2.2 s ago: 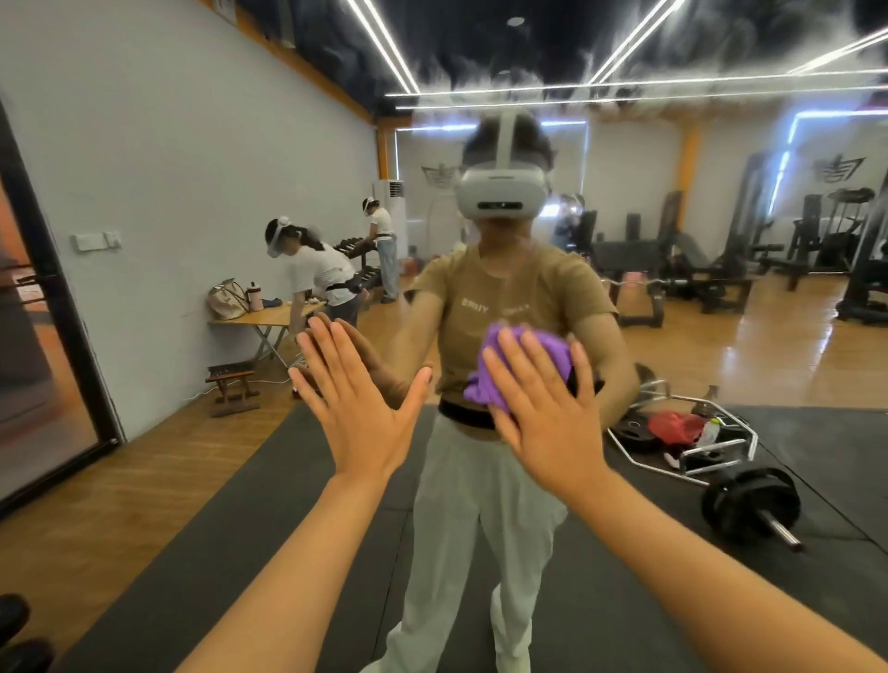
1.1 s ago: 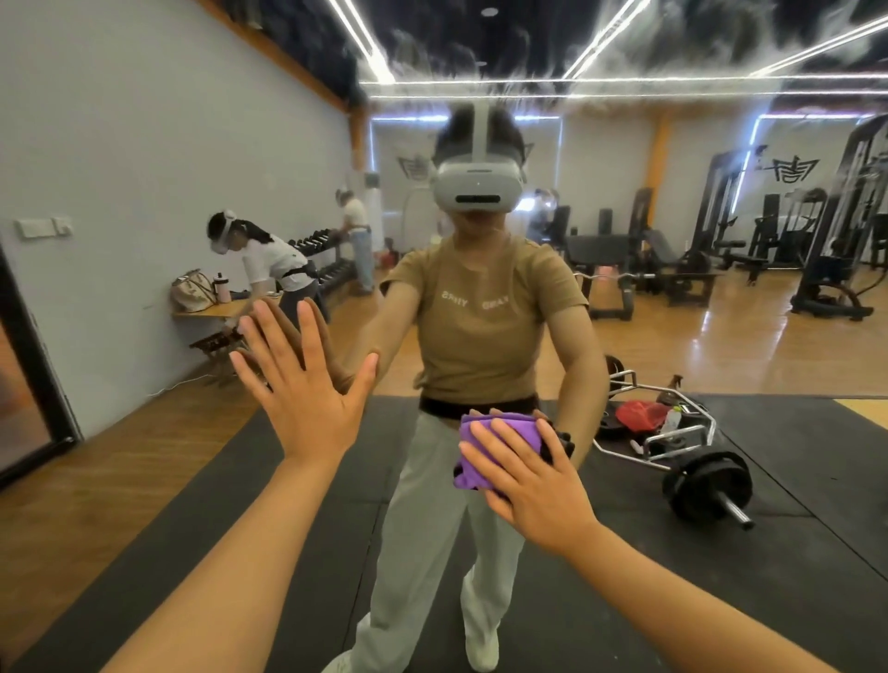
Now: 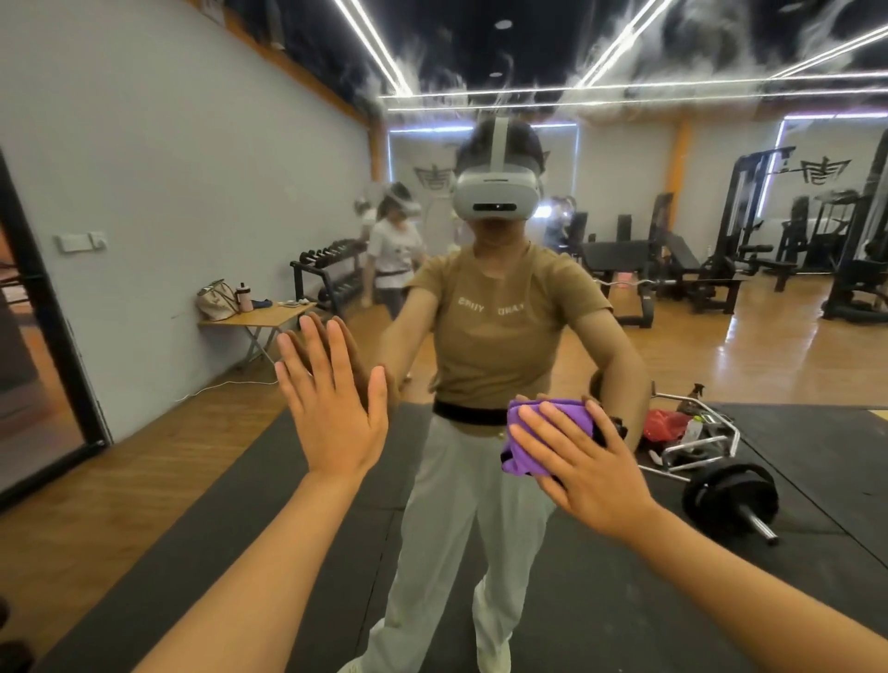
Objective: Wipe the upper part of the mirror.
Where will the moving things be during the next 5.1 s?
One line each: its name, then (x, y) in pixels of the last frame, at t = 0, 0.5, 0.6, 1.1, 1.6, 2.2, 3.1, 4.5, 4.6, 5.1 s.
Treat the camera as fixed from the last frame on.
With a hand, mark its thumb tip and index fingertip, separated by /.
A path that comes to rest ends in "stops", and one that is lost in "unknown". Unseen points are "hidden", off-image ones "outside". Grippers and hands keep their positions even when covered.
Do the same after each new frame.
purple cleaning cloth: (549, 436) (597, 294) (581, 380) (620, 303) (632, 422) (688, 234) (640, 352) (626, 495) (627, 491) (637, 427)
left hand: (375, 364)/(323, 321) (406, 370)/(322, 320) (409, 372)/(321, 321) (412, 369)/(322, 321) (416, 365)/(331, 322) (415, 368)/(326, 322) (446, 446)/(414, 394) (442, 455)/(408, 407) stops
right hand: (534, 459)/(514, 415) (568, 321)/(582, 262) (558, 407)/(558, 355) (588, 326)/(599, 265) (603, 442)/(626, 391) (654, 250)/(711, 191) (612, 372)/(643, 317) (596, 506)/(623, 463) (595, 496)/(622, 452) (604, 436)/(638, 387)

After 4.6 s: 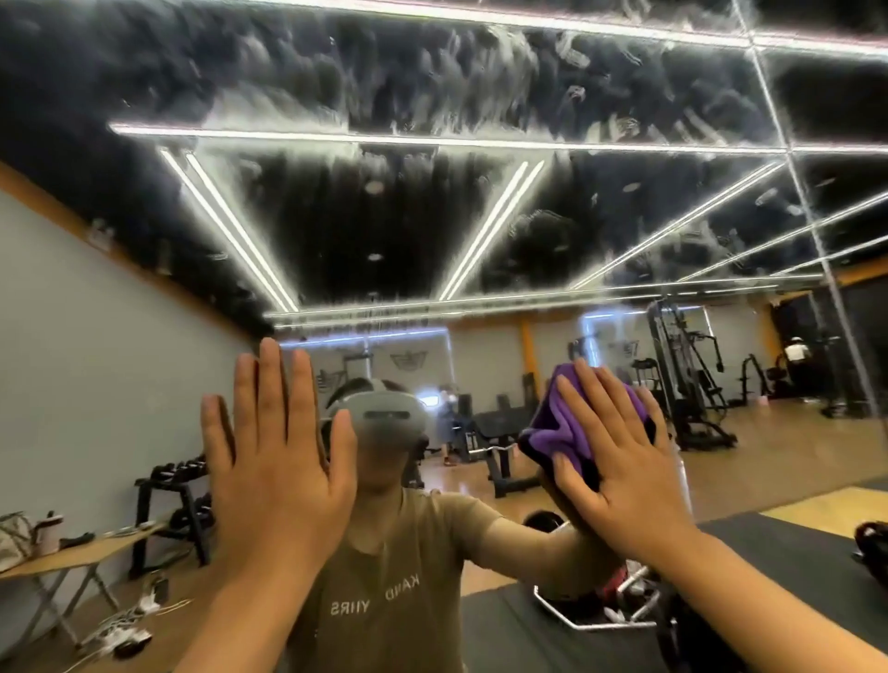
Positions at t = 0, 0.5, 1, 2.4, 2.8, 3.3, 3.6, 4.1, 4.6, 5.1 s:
purple cleaning cloth: (583, 419) (562, 329) (532, 352) (401, 574) (403, 321) (335, 512) (322, 523) (318, 301) (254, 595) (199, 187)
left hand: (341, 412)/(290, 348) (340, 410)/(288, 344) (337, 411)/(289, 345) (253, 477)/(240, 401) (241, 487)/(227, 411) (217, 489)/(185, 416) (185, 510)/(156, 428) (174, 511)/(157, 432) (140, 525)/(135, 440) (111, 536)/(121, 458)
right hand: (552, 448)/(560, 371) (534, 353)/(548, 287) (508, 377)/(513, 308) (395, 616)/(345, 545) (391, 352)/(362, 287) (326, 568)/(280, 498) (340, 553)/(274, 518) (289, 329)/(291, 259) (270, 626)/(190, 601) (164, 215)/(160, 155)

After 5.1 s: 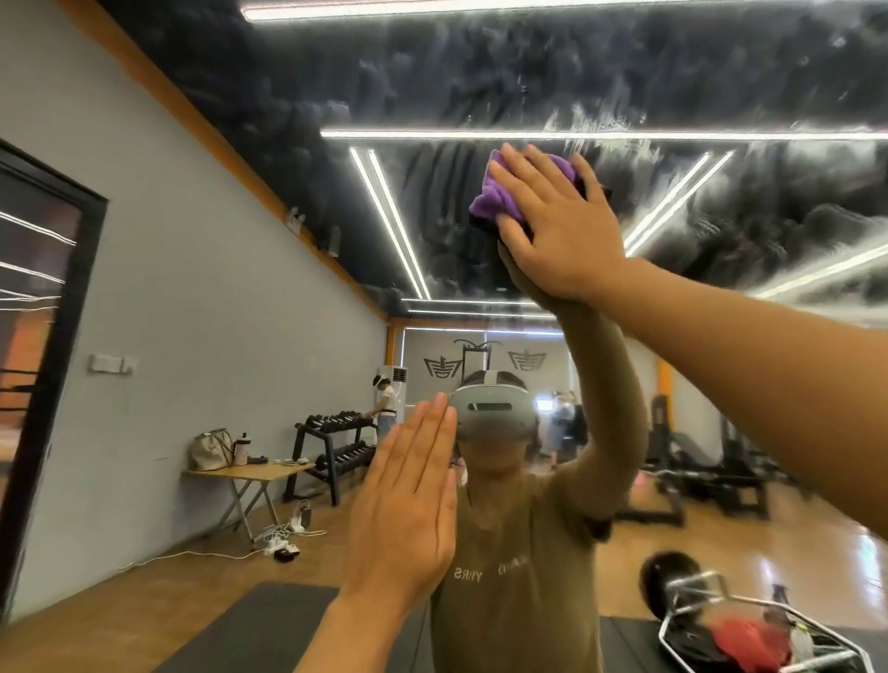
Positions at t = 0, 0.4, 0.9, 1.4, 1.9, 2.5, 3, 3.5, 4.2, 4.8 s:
purple cleaning cloth: (524, 189) (512, 480) (525, 290) (518, 421) (491, 548) (494, 552) (476, 601) (464, 286) (457, 594) (508, 614)
left hand: (451, 464)/(448, 405) (433, 462)/(427, 401) (434, 464)/(426, 405) (437, 462)/(425, 402) (436, 474)/(424, 406) (423, 487)/(418, 424) (402, 516)/(402, 446) (387, 510)/(382, 441) (403, 517)/(380, 440) (413, 563)/(392, 482)
right hand: (500, 213)/(492, 162) (512, 522)/(469, 464) (520, 321)/(487, 271) (503, 467)/(476, 401) (490, 609)/(456, 532) (469, 597)/(458, 514) (459, 646)/(434, 565) (439, 308)/(435, 247) (458, 638)/(412, 572) (486, 662)/(465, 578)

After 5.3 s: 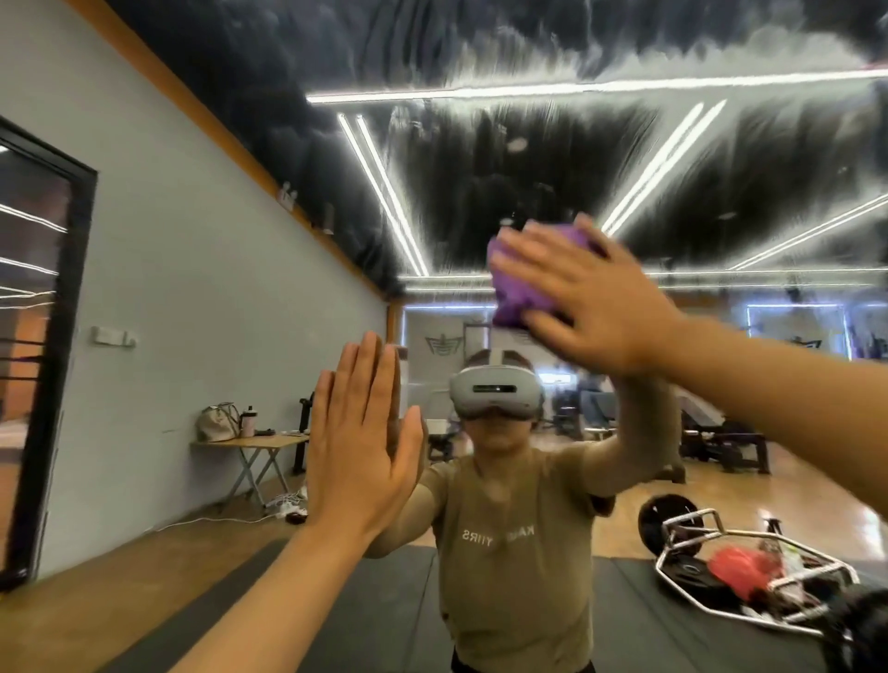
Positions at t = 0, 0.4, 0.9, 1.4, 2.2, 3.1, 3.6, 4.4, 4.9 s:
purple cleaning cloth: (537, 273) (587, 345) (618, 402) (674, 308) (749, 255) (815, 360) (864, 361) (882, 235) outside
left hand: (410, 405)/(382, 339) (424, 406)/(384, 343) (466, 390)/(405, 332) (478, 388)/(411, 334) (523, 388)/(445, 326) (505, 392)/(471, 335) (505, 392)/(469, 335) (502, 394)/(461, 343) (506, 398)/(468, 340)
right hand: (524, 311)/(497, 251) (557, 382)/(550, 314) (605, 438)/(574, 376) (640, 336)/(643, 271) (715, 278)/(715, 217) (776, 384)/(775, 320) (823, 393)/(833, 325) (837, 254)/(858, 192) (856, 528)/(869, 447)

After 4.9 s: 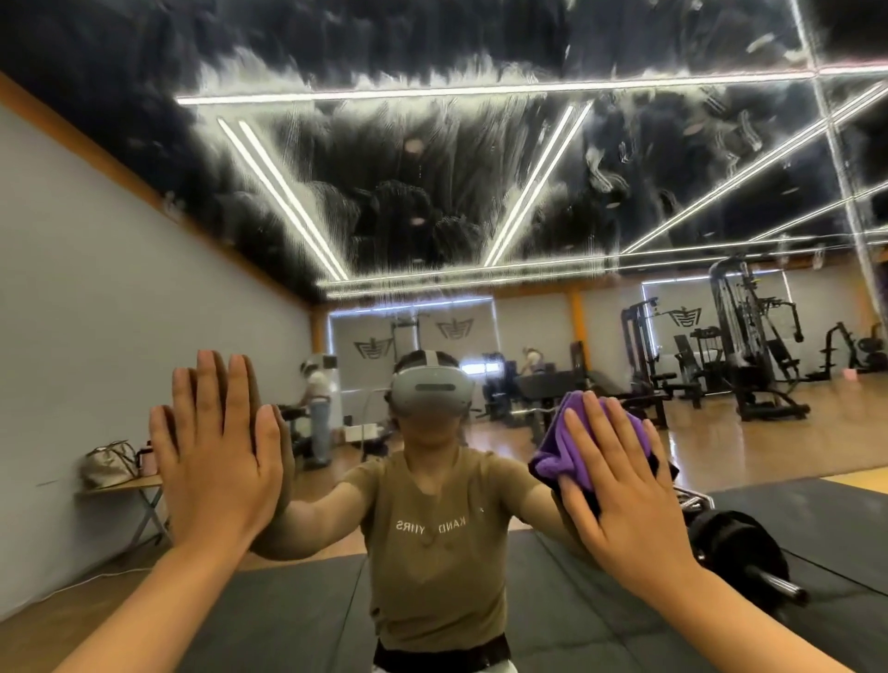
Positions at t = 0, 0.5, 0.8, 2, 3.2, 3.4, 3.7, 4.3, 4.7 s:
purple cleaning cloth: (594, 444) (565, 274) (567, 343) (568, 321) (577, 352) (605, 496) (628, 561) (629, 553) (606, 433)
left hand: (260, 407)/(226, 354) (266, 406)/(228, 359) (280, 418)/(239, 366) (321, 495)/(289, 440) (315, 483)/(282, 433) (322, 492)/(290, 443) (312, 479)/(280, 428) (298, 480)/(268, 435) (320, 491)/(288, 444)
right hand: (564, 474)/(570, 406) (537, 296)/(547, 238) (533, 368)/(552, 301) (532, 343)/(558, 280) (550, 374)/(572, 314) (579, 521)/(598, 454) (607, 582)/(623, 516) (613, 579)/(621, 510) (578, 454)/(593, 392)

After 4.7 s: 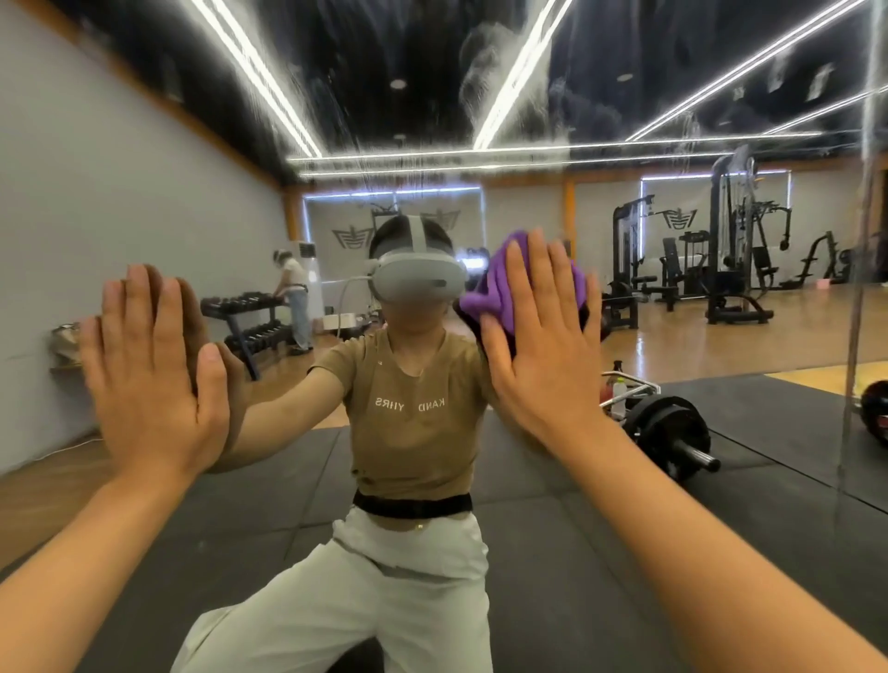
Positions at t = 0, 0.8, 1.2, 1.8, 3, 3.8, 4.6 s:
purple cleaning cloth: (524, 287) (455, 468) (411, 94) (388, 455) (352, 481) (362, 430) (300, 176)
left hand: (203, 339)/(165, 289) (202, 341)/(157, 274) (200, 340)/(153, 274) (194, 347)/(158, 276) (193, 359)/(166, 292) (192, 368)/(167, 300) (146, 429)/(146, 358)
right hand: (490, 309)/(518, 242) (423, 497)/(402, 443) (371, 130)/(375, 53) (363, 491)/(336, 436) (361, 510)/(311, 462) (345, 463)/(321, 400) (272, 206)/(283, 130)

